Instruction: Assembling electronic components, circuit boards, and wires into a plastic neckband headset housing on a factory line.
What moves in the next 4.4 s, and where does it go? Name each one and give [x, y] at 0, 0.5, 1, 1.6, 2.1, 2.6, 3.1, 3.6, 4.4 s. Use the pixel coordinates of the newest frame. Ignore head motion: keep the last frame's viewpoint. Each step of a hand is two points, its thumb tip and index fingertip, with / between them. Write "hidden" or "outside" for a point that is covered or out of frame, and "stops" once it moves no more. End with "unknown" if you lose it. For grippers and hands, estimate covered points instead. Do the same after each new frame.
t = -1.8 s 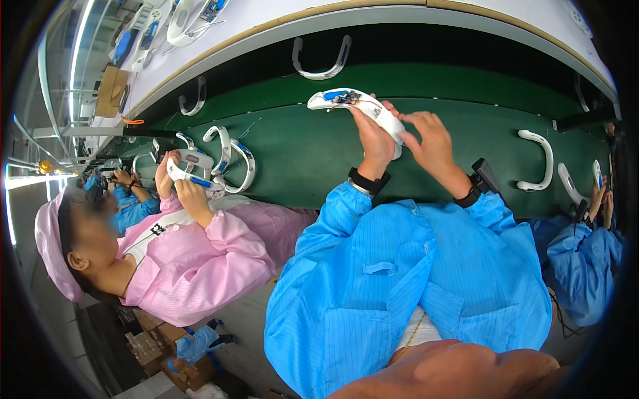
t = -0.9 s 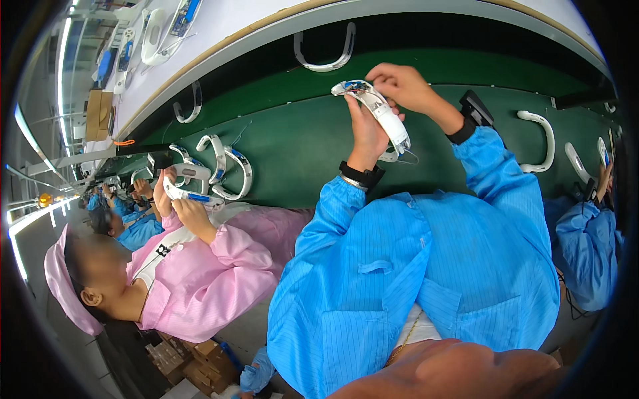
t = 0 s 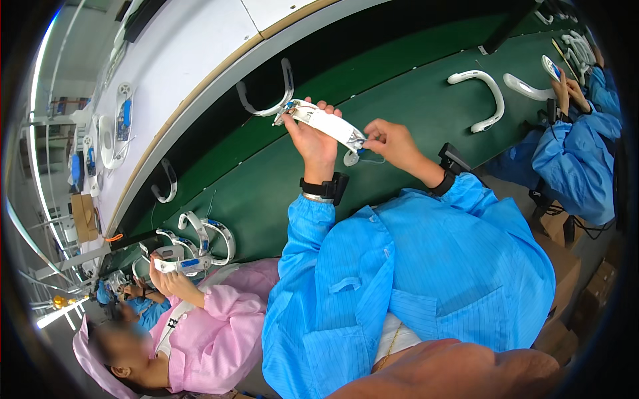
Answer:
white neckband housing with circuit board: [327, 123] [344, 112] [341, 102] [368, 118] [376, 121] [360, 95] [415, 48] [426, 61] [446, 68]
white neckband housing with circuit board: [170, 197] [170, 197] [170, 197] [170, 197] [170, 197] [170, 197] [170, 197] [198, 164] [182, 252]
left hand: [282, 117]/[310, 103] [347, 108]/[334, 95] [369, 114]/[351, 96] [378, 123]/[369, 98] [372, 109]/[371, 97] [343, 78]/[357, 73] [231, 147]/[218, 146] [235, 130]/[235, 130] [213, 190]/[221, 170]
right hand: [366, 146]/[370, 143] [368, 139]/[375, 134] [358, 114]/[353, 102] [345, 106]/[344, 91] [338, 64]/[339, 50] [385, 136]/[375, 112] [429, 57]/[423, 45] [389, 59]/[388, 51] [300, 153]/[293, 152]

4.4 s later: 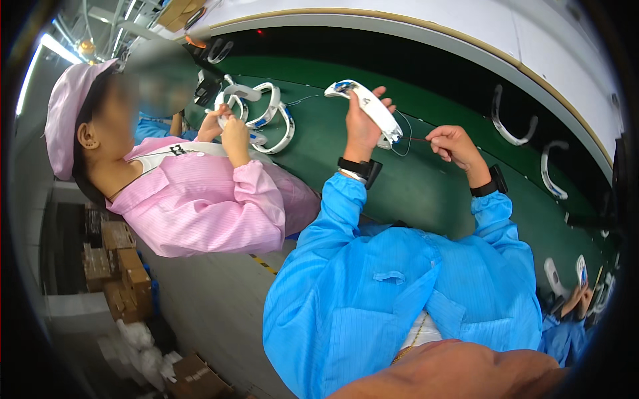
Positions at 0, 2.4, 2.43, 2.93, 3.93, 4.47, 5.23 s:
white neckband housing with circuit board: [373, 108] [453, 161] [454, 162] [454, 161] [475, 176] [450, 165] [454, 178]
left hand: [351, 94]/[371, 90] [387, 111]/[412, 118] [387, 111]/[411, 118] [386, 111]/[410, 117] [394, 120]/[413, 125] [393, 122]/[413, 125] [398, 128]/[420, 132]
right hand: [435, 145]/[428, 138] [446, 174]/[447, 177] [446, 174]/[447, 177] [448, 171]/[448, 176] [447, 183]/[450, 167] [450, 181]/[454, 178] [456, 191]/[462, 174]

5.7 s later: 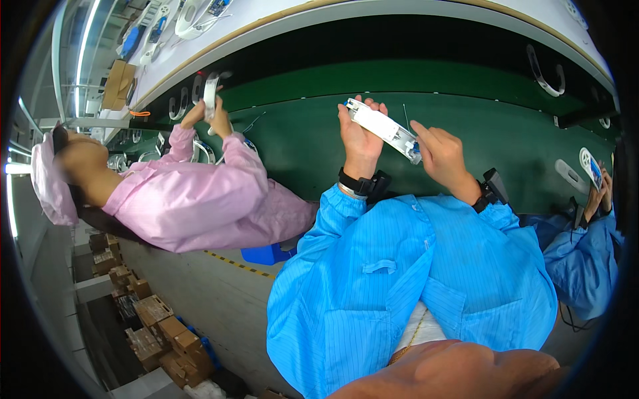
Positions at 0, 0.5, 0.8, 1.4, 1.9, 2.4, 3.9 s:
white neckband housing with circuit board: [383, 128] [382, 133] [383, 112] [371, 83] [367, 76] [361, 68] [362, 51]
left hand: [340, 108]/[362, 101] [338, 114]/[361, 107] [339, 96]/[361, 89] [331, 72]/[352, 63] [329, 66]/[348, 57] [333, 60]/[355, 50] [342, 36]/[335, 33]
right hand: [419, 142]/[414, 127] [411, 157]/[413, 142] [414, 131]/[415, 127] [401, 94]/[400, 90] [393, 83]/[393, 75] [388, 71]/[388, 53] [397, 63]/[393, 53]

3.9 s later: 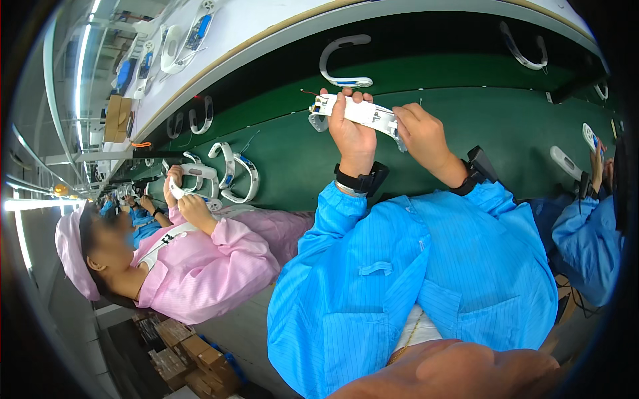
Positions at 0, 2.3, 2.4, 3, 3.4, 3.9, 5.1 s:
white neckband housing with circuit board: [363, 114] [351, 113] [350, 113] [358, 113] [359, 107] [364, 106] [390, 108]
left hand: [339, 98]/[330, 92] [298, 106]/[322, 87] [300, 105]/[325, 87] unknown
right hand: [402, 124]/[399, 114] [437, 110]/[438, 126] [415, 128]/[420, 147] [392, 144]/[404, 161] [389, 139]/[398, 153] [399, 137]/[404, 139] [357, 96]/[350, 82]

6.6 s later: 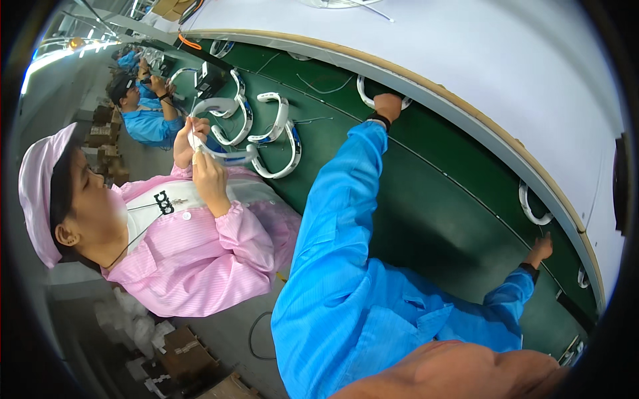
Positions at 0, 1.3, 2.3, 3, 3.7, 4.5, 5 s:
white neckband housing with circuit board: [371, 103] [408, 223] [467, 291] [453, 252] [456, 279] stops
left hand: [397, 103]/[398, 101] [408, 192]/[419, 186] [475, 257]/[474, 223] [449, 200]/[453, 202] [437, 192]/[444, 200] [437, 196]/[442, 202] [450, 213]/[457, 215]
right hand: [548, 232]/[547, 232] [538, 261]/[535, 263] [480, 264]/[490, 253] [478, 289]/[476, 291] [465, 278]/[462, 279] [458, 281]/[457, 283] [461, 268]/[464, 268]

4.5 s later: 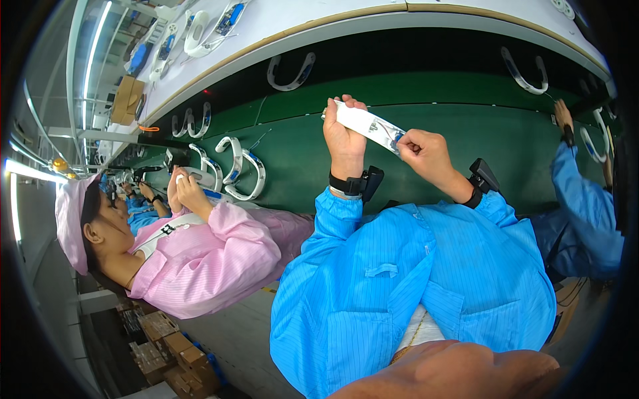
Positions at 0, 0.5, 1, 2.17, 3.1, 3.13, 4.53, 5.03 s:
white neckband housing with circuit board: [367, 125] [369, 123] [371, 121] [374, 122] [382, 118] [383, 118] [319, 152] [295, 141]
left hand: [329, 102]/[339, 104] [344, 103]/[354, 103] [344, 105]/[353, 103] [358, 108]/[355, 103] [360, 104]/[362, 99] [359, 104]/[361, 99] [333, 151]/[319, 136] [321, 136]/[308, 126]
right hand: [404, 147]/[405, 149] [396, 135]/[400, 135] [399, 134]/[399, 127] [402, 133]/[403, 126] [410, 123]/[413, 121] [411, 124]/[413, 122] [387, 132]/[385, 118] [380, 77]/[378, 74]

